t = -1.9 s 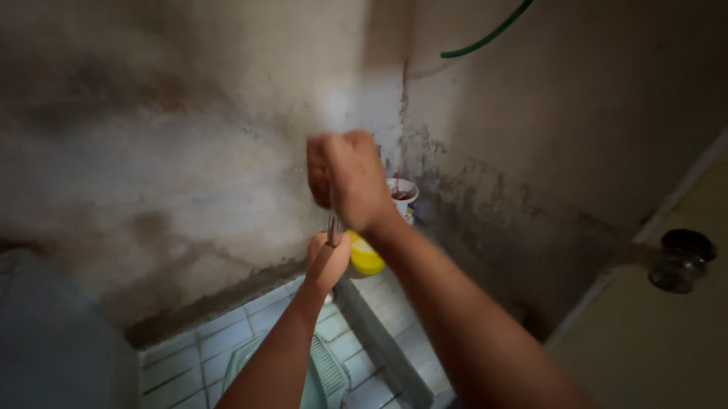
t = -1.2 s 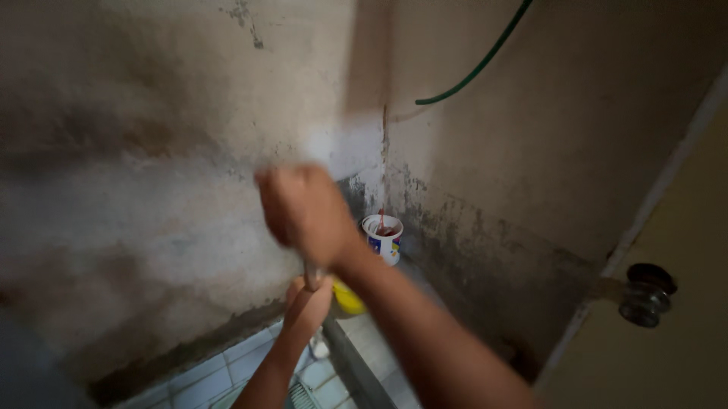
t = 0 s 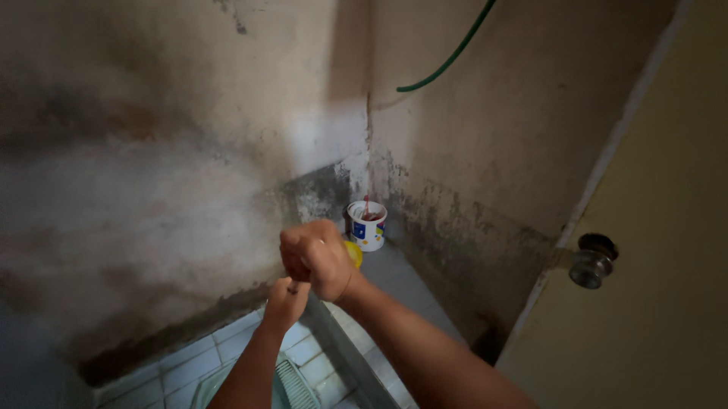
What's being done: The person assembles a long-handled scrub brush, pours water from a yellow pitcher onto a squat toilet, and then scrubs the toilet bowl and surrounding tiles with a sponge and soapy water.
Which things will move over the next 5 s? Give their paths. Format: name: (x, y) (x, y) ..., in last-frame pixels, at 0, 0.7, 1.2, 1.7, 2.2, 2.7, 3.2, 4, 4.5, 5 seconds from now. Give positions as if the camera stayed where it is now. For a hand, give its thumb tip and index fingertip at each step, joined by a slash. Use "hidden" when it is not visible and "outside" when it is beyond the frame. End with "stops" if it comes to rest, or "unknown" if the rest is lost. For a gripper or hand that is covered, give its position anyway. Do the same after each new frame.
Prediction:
long-handled scrub brush: (293, 289) (284, 297) (290, 303) (253, 387) outside outside outside hidden hidden hidden
left hand: (308, 280)/(300, 295) (308, 270)/(301, 271) (316, 296)/(315, 307) (311, 354)/(305, 376) outside outside/(259, 408) outside outside outside outside
right hand: (300, 241)/(307, 261) (248, 234)/(267, 264) (206, 196)/(240, 258) (3, 116)/(130, 256) unknown

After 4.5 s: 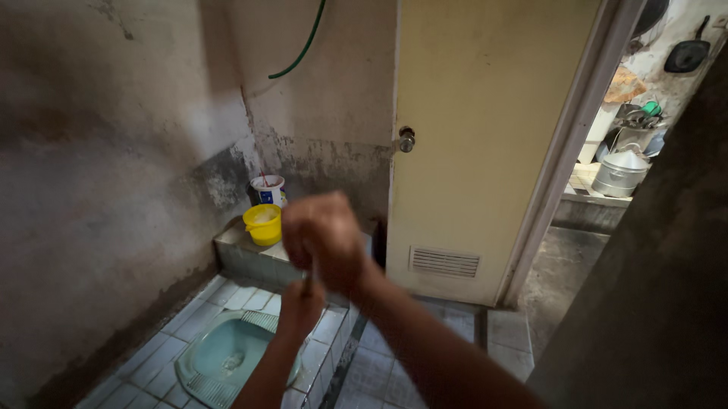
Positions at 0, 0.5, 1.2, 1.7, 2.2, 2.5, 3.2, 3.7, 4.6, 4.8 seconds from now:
long-handled scrub brush: (308, 282) (307, 278) (300, 299) (308, 289) (305, 290) (280, 305) (217, 267) (252, 194) (221, 138) (214, 142)
left hand: (320, 283)/(319, 298) (318, 282)/(314, 298) (313, 270)/(327, 291) (328, 276)/(324, 290) (327, 269)/(326, 278) (283, 268)/(277, 272) (237, 266)/(231, 287) (255, 199)/(250, 210) (225, 147)/(220, 151) (218, 152)/(221, 157)
right hand: (306, 204)/(307, 254) (299, 184)/(303, 238) (273, 248)/(287, 274) (282, 197)/(298, 246) (262, 228)/(282, 260) (238, 288)/(266, 294) (172, 173)/(192, 215) (240, 105)/(251, 132) (219, 109)/(219, 89) (213, 125)/(218, 124)

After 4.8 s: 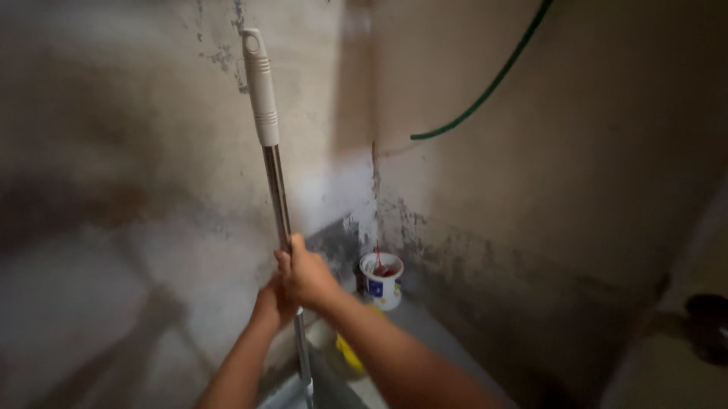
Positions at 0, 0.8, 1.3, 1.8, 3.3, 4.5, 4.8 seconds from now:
long-handled scrub brush: (288, 259) (253, 243) (303, 337) stops
yellow plastic pitcher: (350, 352) (350, 352) (350, 352) (360, 335) (351, 391) outside outside
left hand: (295, 268)/(301, 270) (249, 277)/(224, 245) (262, 293)/(239, 262) (329, 351)/(322, 326) outside outside outside
right hand: (276, 252)/(288, 245) (241, 245)/(246, 223) (255, 262)/(265, 237) (369, 342)/(383, 327) (371, 376)/(366, 360) outside outside

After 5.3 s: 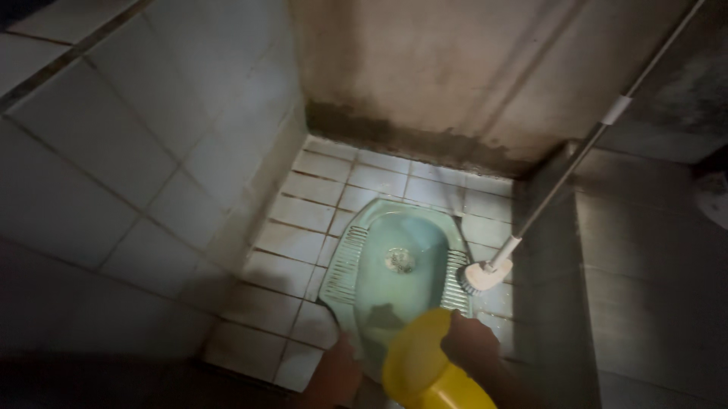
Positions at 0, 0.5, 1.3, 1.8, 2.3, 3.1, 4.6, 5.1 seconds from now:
yellow plastic pitcher: (432, 366) (492, 374) (424, 338) (529, 273) (645, 252) (647, 238) (626, 239) (626, 239)
white bucket with blue label: (712, 193) (712, 193) (712, 193) (712, 193) (712, 193) (712, 193) outside outside
left hand: (358, 360)/(351, 333) (382, 347)/(377, 326) (369, 332)/(358, 314) (483, 272)/(472, 255) (602, 249)/(584, 223) (644, 235)/(629, 202) (683, 221)/(671, 195) outside
right hand: (450, 339)/(456, 324) (510, 334)/(511, 341) (444, 308)/(442, 284) (581, 289)/(594, 270) (692, 279)/(706, 268) (700, 246)/(720, 232) outside outside

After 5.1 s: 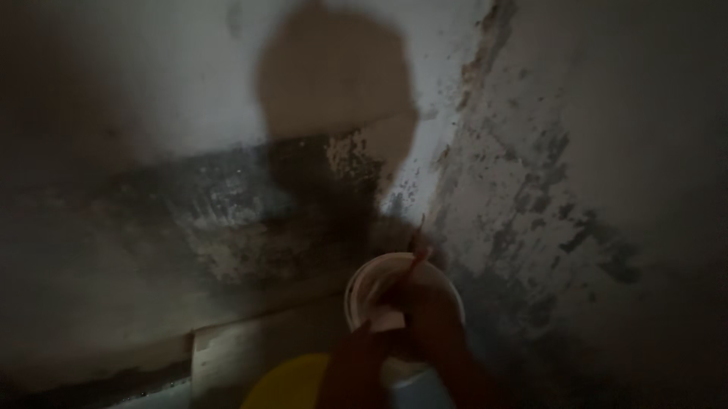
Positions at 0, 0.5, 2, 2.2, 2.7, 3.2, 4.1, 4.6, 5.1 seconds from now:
white bucket with blue label: (404, 316) (400, 322) (402, 324) (394, 321) (398, 301) (394, 320) outside hidden hidden
left hand: (426, 280)/(408, 250) (419, 300)/(403, 271) (370, 371)/(361, 349) (366, 368)/(357, 347) (374, 321)/(364, 304) (363, 313)/(356, 300) outside/(229, 256) unknown
right hand: (380, 319)/(378, 298) (377, 336)/(388, 293) (382, 327)/(383, 303) (378, 317)/(379, 295) (373, 302)/(374, 284) (370, 319)/(369, 301) outside unknown

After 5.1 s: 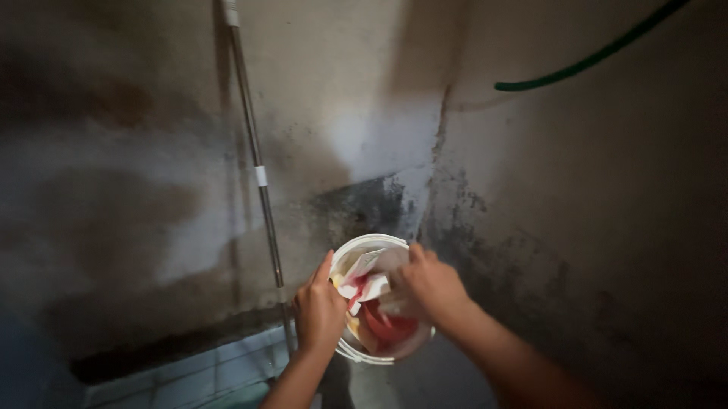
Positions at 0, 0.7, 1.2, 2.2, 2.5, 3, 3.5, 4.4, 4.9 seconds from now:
white bucket with blue label: (379, 299) (455, 311) (451, 318) (422, 264) stops
gray scrubbing sponge: (396, 284) hidden hidden (448, 279) (404, 301) outside outside (313, 326) (403, 296)
left hand: (328, 285)/(329, 252) (422, 299)/(402, 273) (420, 323)/(405, 308) (414, 308)/(414, 296) (345, 351)/(350, 343) outside outside (253, 393)/(256, 388) (366, 314)/(356, 303)
right hand: (395, 301)/(404, 280) (472, 306)/(488, 302) (457, 304)/(466, 300) (449, 293)/(450, 288) (407, 315)/(402, 309) outside/(225, 402) outside (311, 340)/(311, 341) (397, 306)/(398, 288)

